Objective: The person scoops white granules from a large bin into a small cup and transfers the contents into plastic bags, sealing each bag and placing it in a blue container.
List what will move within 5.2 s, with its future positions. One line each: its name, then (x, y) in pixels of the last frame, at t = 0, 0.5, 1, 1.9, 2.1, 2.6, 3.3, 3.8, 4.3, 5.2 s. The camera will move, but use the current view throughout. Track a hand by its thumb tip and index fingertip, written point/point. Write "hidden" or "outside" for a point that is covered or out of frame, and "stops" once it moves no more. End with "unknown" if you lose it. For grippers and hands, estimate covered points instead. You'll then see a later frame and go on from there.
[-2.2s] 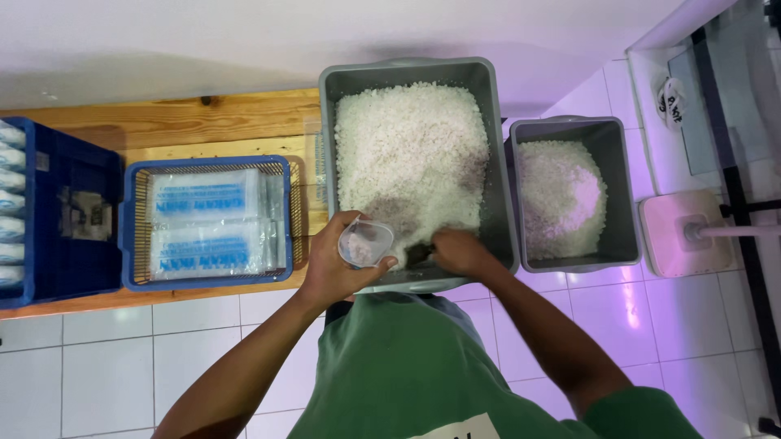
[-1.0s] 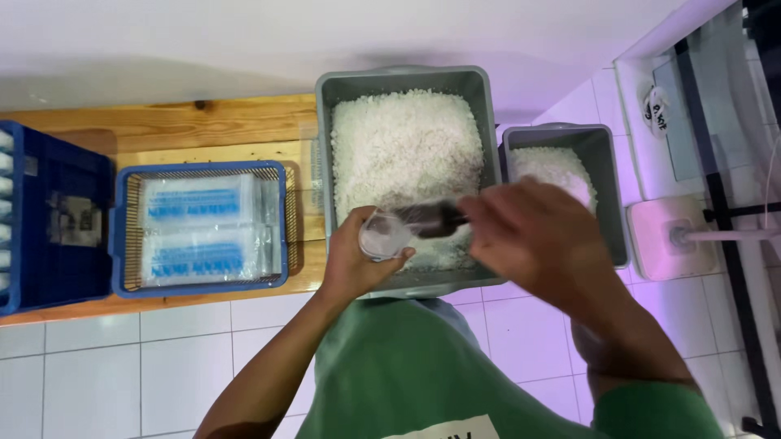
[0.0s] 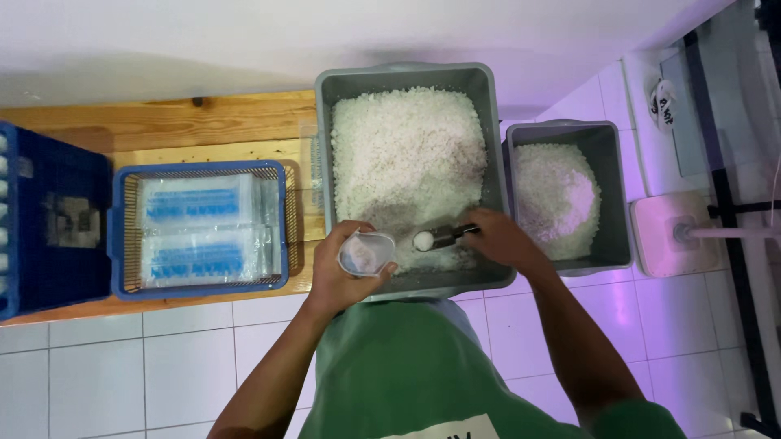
small clear plastic cup: (367, 254) (390, 246) (375, 247) (374, 255) (385, 252) (386, 248) (363, 248) (383, 253) (384, 246) (366, 255)
dark scoop with black handle: (441, 237) (434, 234) (460, 209) (451, 234) (478, 217) (415, 243) (406, 257) (464, 221) (407, 241) (419, 239)
left hand: (392, 265)/(365, 230) (417, 262)/(393, 226) (402, 254)/(374, 220) (400, 265)/(374, 228) (410, 264)/(384, 226) (414, 261)/(388, 224) (392, 258)/(363, 224) (407, 264)/(382, 227) (410, 256)/(387, 219) (393, 265)/(366, 229)
right hand: (467, 234)/(463, 226) (476, 234)/(476, 212) (498, 214)/(504, 204) (478, 233)/(473, 222) (518, 219)/(517, 203) (453, 255)/(457, 240) (419, 256)/(420, 246) (500, 222)/(496, 207) (442, 247)/(453, 241) (436, 237)/(442, 234)

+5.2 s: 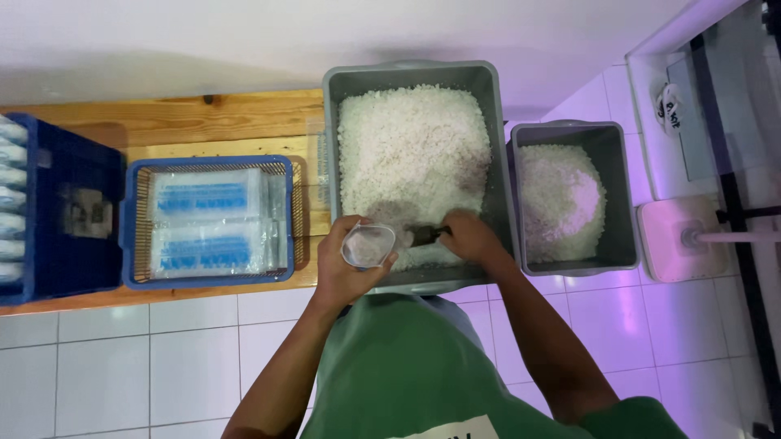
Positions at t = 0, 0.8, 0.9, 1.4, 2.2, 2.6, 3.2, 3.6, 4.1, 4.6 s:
small clear plastic cup: (367, 245) (386, 243) (384, 243) (360, 253) (393, 245) (390, 239) (371, 244) (366, 247) (373, 252) (391, 246)
dark scoop with black handle: (421, 235) (401, 238) (410, 237) (441, 244) (472, 208) (423, 229) (443, 250) (418, 255) (448, 241) (420, 235)
left hand: (394, 255)/(368, 219) (411, 255)/(390, 215) (407, 254)/(385, 215) (385, 265)/(361, 227) (411, 263)/(393, 220) (414, 254)/(392, 212) (396, 255)/(368, 220) (392, 258)/(364, 224) (399, 262)/(372, 225) (417, 260)/(394, 221)
right hand: (438, 233)/(444, 230) (430, 247)/(441, 239) (447, 242)/(458, 242) (455, 243)/(461, 236) (519, 204)/(517, 191) (465, 233)/(465, 225) (456, 242)/(464, 249) (433, 252)/(438, 245) (470, 233)/(462, 226) (453, 237)/(463, 231)

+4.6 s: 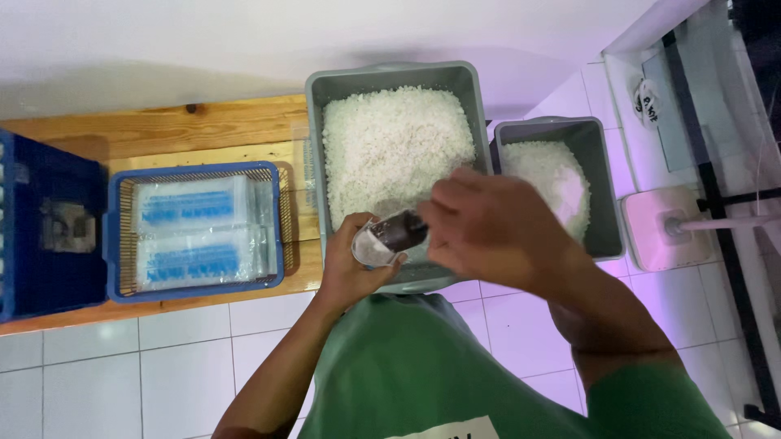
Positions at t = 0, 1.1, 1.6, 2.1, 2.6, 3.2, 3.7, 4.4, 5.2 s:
small clear plastic cup: (375, 244) (357, 252) (376, 245) (364, 243) (351, 250) (369, 248) (373, 240) (358, 244) (377, 245)
dark scoop with black handle: (400, 230) (413, 240) (445, 212) (434, 196) (411, 231) (449, 212) (390, 233) (399, 250) (415, 223)
left hand: (401, 257)/(376, 220) (380, 261)/(356, 231) (395, 258)/(374, 221) (386, 254)/(361, 218) (375, 258)/(350, 227) (391, 258)/(367, 224) (397, 254)/(378, 217) (380, 253)/(356, 221) (397, 255)/(376, 218)
right hand: (432, 230)/(442, 224) (429, 237)/(432, 233) (488, 206)/(484, 196) (470, 201)/(478, 187) (426, 230)/(427, 227) (484, 210)/(480, 197) (424, 239)/(433, 239) (412, 249)/(414, 242) (450, 221)/(456, 213)

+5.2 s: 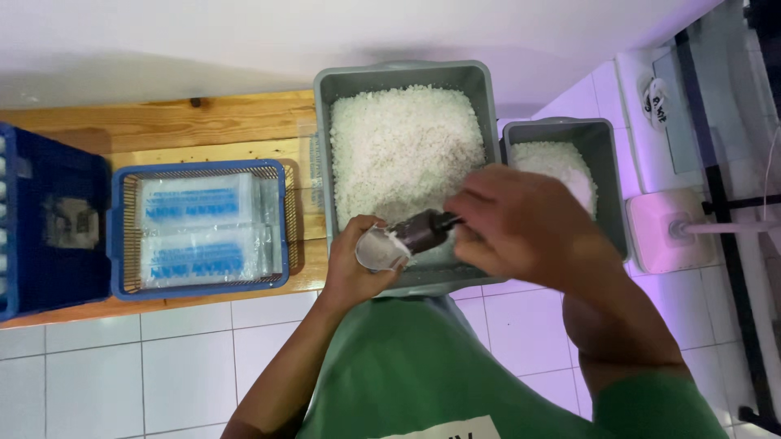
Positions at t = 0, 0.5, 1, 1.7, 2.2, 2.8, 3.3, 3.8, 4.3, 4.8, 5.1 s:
small clear plastic cup: (381, 249) (363, 246) (358, 248) (383, 252) (360, 252) (348, 257) (354, 260) (371, 258) (383, 253) (365, 257) (358, 260)
dark scoop with black handle: (421, 232) (439, 206) (404, 252) (420, 241) (425, 199) (419, 249) (401, 247) (466, 226) (398, 249) (443, 233) (404, 260)
left hand: (401, 259)/(380, 222) (386, 257)/(361, 222) (381, 261)/(357, 223) (402, 262)/(383, 224) (382, 262)/(357, 227) (372, 263)/(343, 235) (378, 267)/(350, 237) (390, 272)/(368, 234) (407, 269)/(386, 229) (390, 266)/(364, 235) (386, 267)/(356, 239)
right hand: (457, 230)/(464, 222) (471, 207)/(475, 191) (422, 247)/(422, 242) (464, 239)/(474, 235) (457, 201)/(459, 187) (435, 243)/(438, 240) (414, 246)/(417, 241) (502, 226)/(500, 211) (439, 260)/(441, 249) (457, 227)/(470, 229) (418, 257)/(421, 253)

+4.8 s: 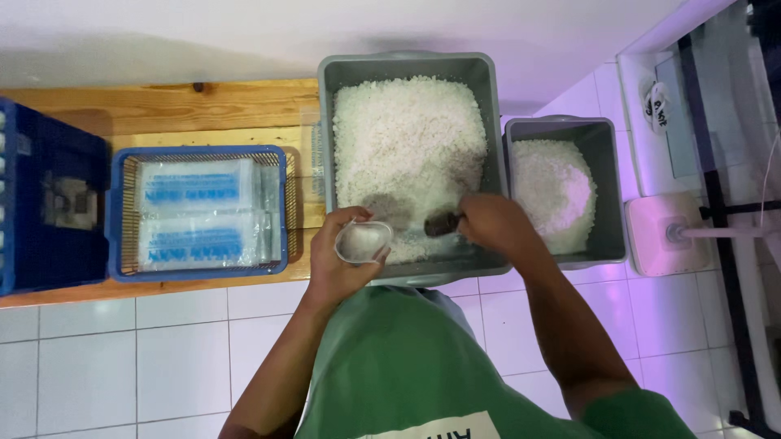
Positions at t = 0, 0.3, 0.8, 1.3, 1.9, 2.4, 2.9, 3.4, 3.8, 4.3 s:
small clear plastic cup: (362, 241) (355, 243) (372, 244) (383, 237) (361, 239) (366, 241) (382, 239) (374, 237) (362, 238) (368, 236)
dark scoop with black handle: (442, 223) (402, 251) (456, 223) (401, 233) (443, 233) (419, 234) (447, 213) (432, 207) (429, 225) (431, 226)
left hand: (388, 252)/(363, 219) (384, 251)/(354, 222) (392, 260)/(369, 221) (402, 250)/(382, 212) (384, 254)/(359, 216) (388, 254)/(362, 218) (401, 252)/(378, 213) (397, 251)/(370, 211) (385, 248)/(358, 216) (390, 249)/(364, 214)
right hand: (455, 217)/(469, 220) (416, 249)/(419, 245) (484, 222)/(481, 211) (435, 238)/(441, 228) (456, 229)/(465, 226) (436, 227)/(436, 221) (485, 211)/(490, 201) (468, 212)/(477, 203) (444, 221)/(453, 228) (454, 221)/(450, 215)

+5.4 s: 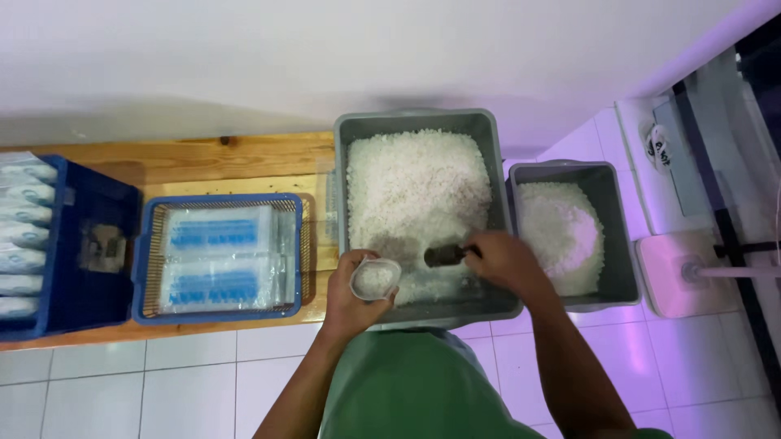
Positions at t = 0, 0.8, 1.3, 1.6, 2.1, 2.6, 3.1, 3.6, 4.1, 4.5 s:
small clear plastic cup: (375, 279) (380, 283) (396, 279) (394, 281) (380, 280) (387, 280) (397, 273) (382, 274) (375, 279) (387, 277)
dark scoop with black handle: (445, 255) (447, 263) (419, 274) (449, 255) (405, 290) (451, 257) (422, 264) (450, 257) (412, 285) (461, 245)
left hand: (397, 293)/(371, 257) (398, 297)/(379, 259) (410, 292)/(394, 255) (408, 297)/(389, 259) (401, 292)/(378, 257) (402, 294)/(381, 258) (411, 286)/(395, 249) (398, 287)/(377, 254) (396, 289)/(371, 259) (402, 289)/(382, 257)
right hand: (464, 254)/(472, 254) (473, 261)/(471, 251) (442, 281)/(456, 274) (480, 261)/(494, 255) (412, 286)/(420, 285) (479, 251)/(474, 247) (440, 267)/(458, 266) (465, 253)/(475, 251) (426, 280)/(425, 276) (489, 240)/(486, 226)

